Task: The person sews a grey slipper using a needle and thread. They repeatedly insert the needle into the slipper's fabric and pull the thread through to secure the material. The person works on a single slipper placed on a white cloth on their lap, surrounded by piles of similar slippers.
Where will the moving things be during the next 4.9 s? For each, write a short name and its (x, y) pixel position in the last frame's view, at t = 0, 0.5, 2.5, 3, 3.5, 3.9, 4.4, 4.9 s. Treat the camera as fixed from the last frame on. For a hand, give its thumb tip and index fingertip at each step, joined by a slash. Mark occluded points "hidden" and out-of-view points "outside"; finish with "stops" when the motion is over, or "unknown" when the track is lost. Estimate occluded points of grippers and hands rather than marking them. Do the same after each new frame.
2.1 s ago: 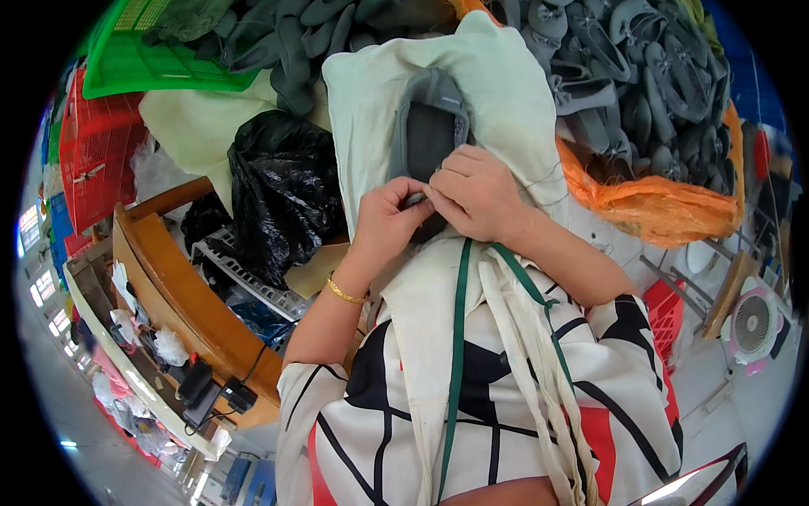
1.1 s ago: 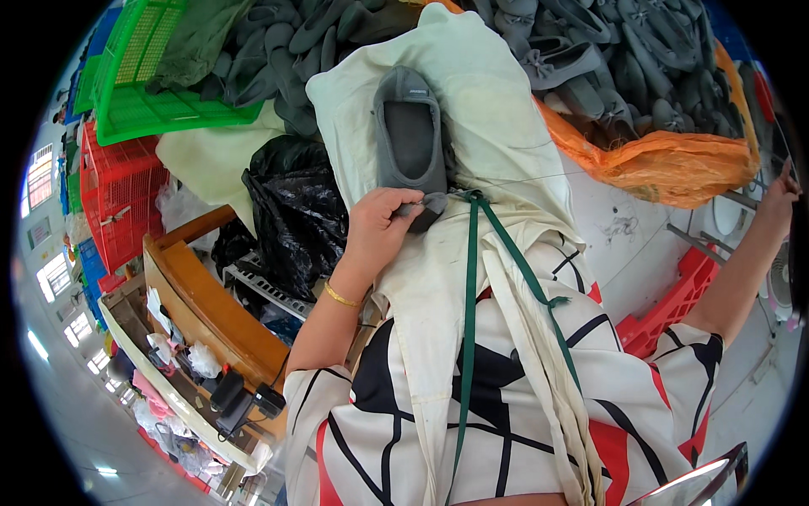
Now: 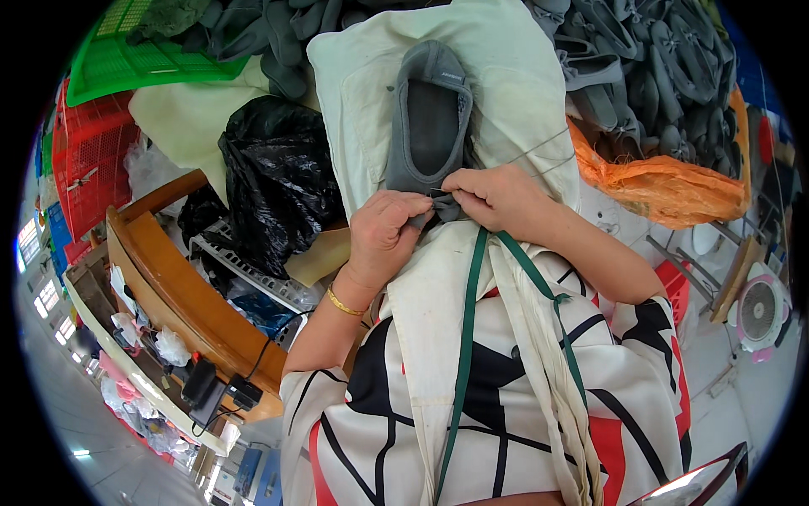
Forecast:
sewing needle with thread: (445, 192) (438, 193) (702, 24) (611, 26) (440, 193) (439, 192) (433, 189) (431, 185)
left hand: (423, 214)/(427, 205) (421, 218)/(428, 205) (426, 204)/(428, 192) (425, 203)/(422, 187) stops

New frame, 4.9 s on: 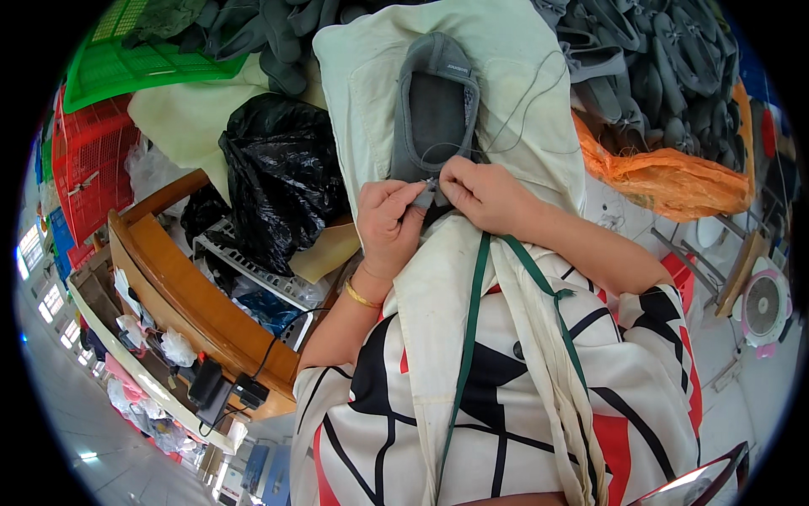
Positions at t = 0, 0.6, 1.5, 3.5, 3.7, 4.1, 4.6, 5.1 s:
sewing needle with thread: (435, 181) (428, 181) (404, 188) hidden hidden (423, 149) (420, 113) (486, 120)
left hand: (421, 205)/(423, 186) (425, 204)/(424, 188) (413, 203)/(425, 192) (420, 197)/(425, 184) (419, 195)/(424, 181) (416, 197)/(421, 183) (422, 196)/(418, 182) (401, 201)/(380, 197)
right hand: (444, 189)/(451, 183) (433, 181)/(445, 170) (412, 189)/(416, 185) unknown

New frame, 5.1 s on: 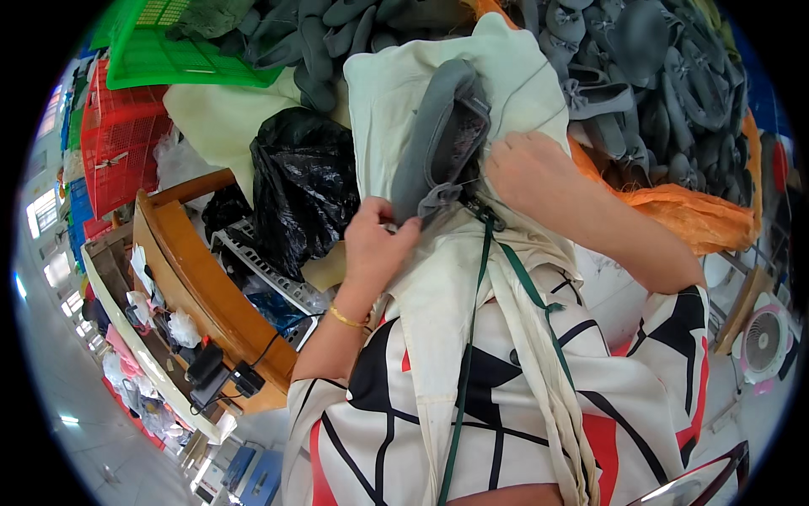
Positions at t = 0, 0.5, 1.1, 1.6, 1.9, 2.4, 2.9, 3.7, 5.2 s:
grey slipper with bow: (441, 143) (395, 171) (402, 148) (401, 144) (404, 148) (406, 146) (408, 149) (414, 155) (408, 157)
sewing needle with thread: (487, 149) (582, 98) (399, 87) (404, 99) (404, 105) (434, 128) (419, 85) (484, 121) (400, 128)
left hand: (407, 217)/(389, 212) (353, 108)/(363, 90) (390, 140)/(376, 130) (393, 144)/(383, 130) (394, 148)/(388, 139) (383, 127)/(386, 139) (383, 115)/(384, 139) (376, 114)/(363, 142) (380, 124)/(374, 132)
right hand: (513, 179)/(512, 175) (594, 127)/(601, 127) (408, 119)/(403, 97) (415, 134)/(401, 114) (413, 139)/(410, 122) (435, 143)/(453, 132) (425, 73)/(426, 82) (515, 90)/(526, 127) (418, 138)/(416, 131)

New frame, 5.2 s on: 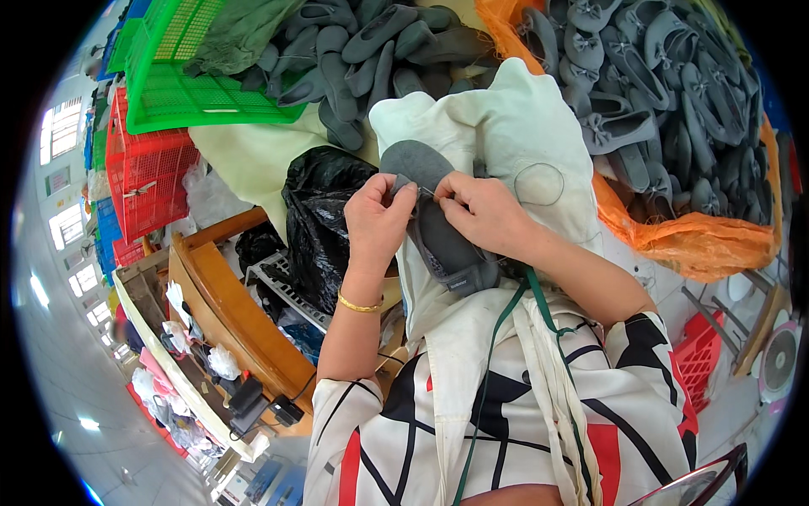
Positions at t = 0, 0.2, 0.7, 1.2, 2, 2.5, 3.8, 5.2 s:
sewing needle with thread: (430, 192) (430, 192) (424, 188) (422, 187) (422, 187) (423, 185) (767, 128) (426, 126)
left hand: (410, 187)/(405, 193) (411, 186)/(406, 193) (408, 182)/(411, 190) (406, 181)/(410, 187) (405, 181)/(410, 187) (402, 181)/(410, 185) (414, 173)/(414, 186) (426, 193)/(408, 164)
right hand: (447, 203)/(445, 195) (449, 203)/(446, 194) (438, 196)/(440, 191) (447, 195)/(444, 190) (443, 192)/(440, 187) (435, 183)/(438, 178) unknown

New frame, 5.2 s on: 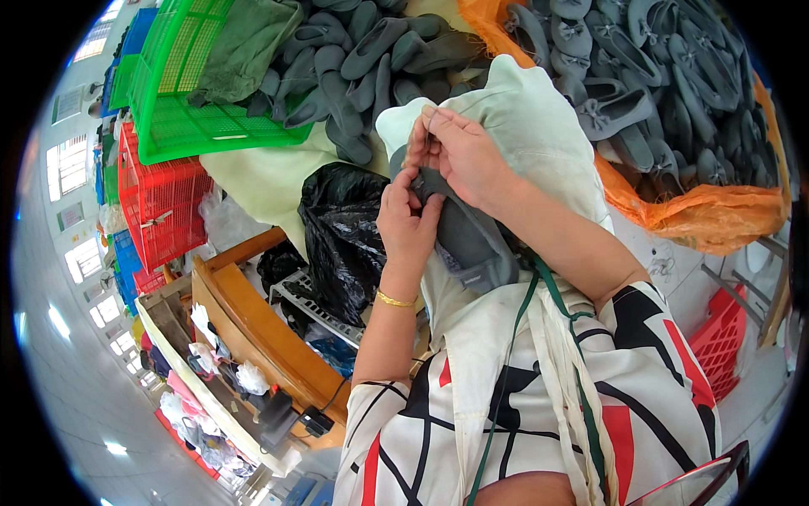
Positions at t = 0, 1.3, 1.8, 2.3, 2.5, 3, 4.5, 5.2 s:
grey slipper with bow: (460, 225) (466, 261) (482, 254) (487, 271) (483, 268) (486, 268) (494, 259) (493, 268)
sewing needle with thread: (425, 130) hidden hidden (502, 219) (493, 216) (499, 206) (755, 170) (512, 230)
left hand: (435, 196)/(414, 170) (462, 206)/(461, 200) (485, 229)/(477, 235) (492, 237)/(486, 239) (484, 226)/(482, 228) (485, 226)/(486, 228) (497, 213)/(485, 191) (497, 223)/(499, 232)
right hand: (427, 111)/(422, 132) (522, 245)/(535, 247) (655, 243)/(658, 232) (517, 224)/(518, 221) (511, 218)/(509, 216) (511, 197)/(508, 192) (764, 172)/(767, 165) (524, 247)/(525, 241)

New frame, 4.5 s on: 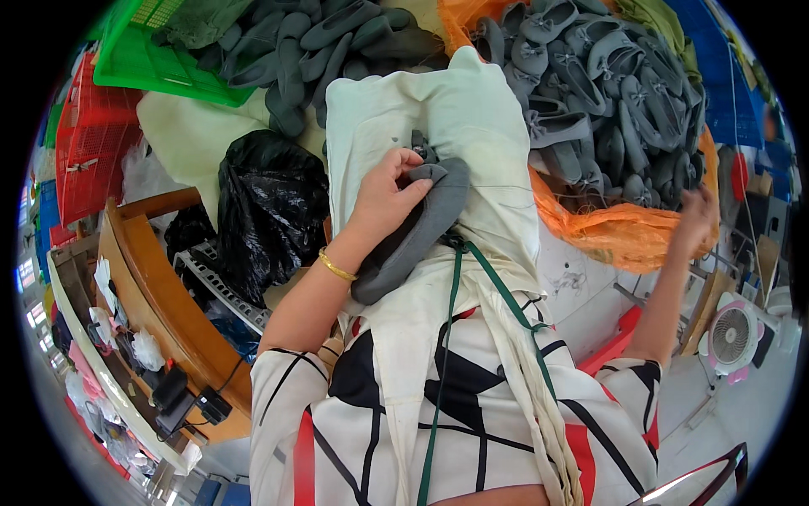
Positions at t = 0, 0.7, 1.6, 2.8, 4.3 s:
sewing needle with thread: (686, 194) (445, 195) (417, 190) (744, 151) hidden
left hand: (428, 184)/(420, 162) (429, 191)/(428, 201) (423, 197)/(425, 197) (430, 188)/(422, 191) (419, 170)/(420, 174)
right hand: (696, 196)/(700, 191) (455, 213)/(458, 206) (429, 192)/(428, 186) (764, 169)/(761, 171) (444, 248)/(467, 238)

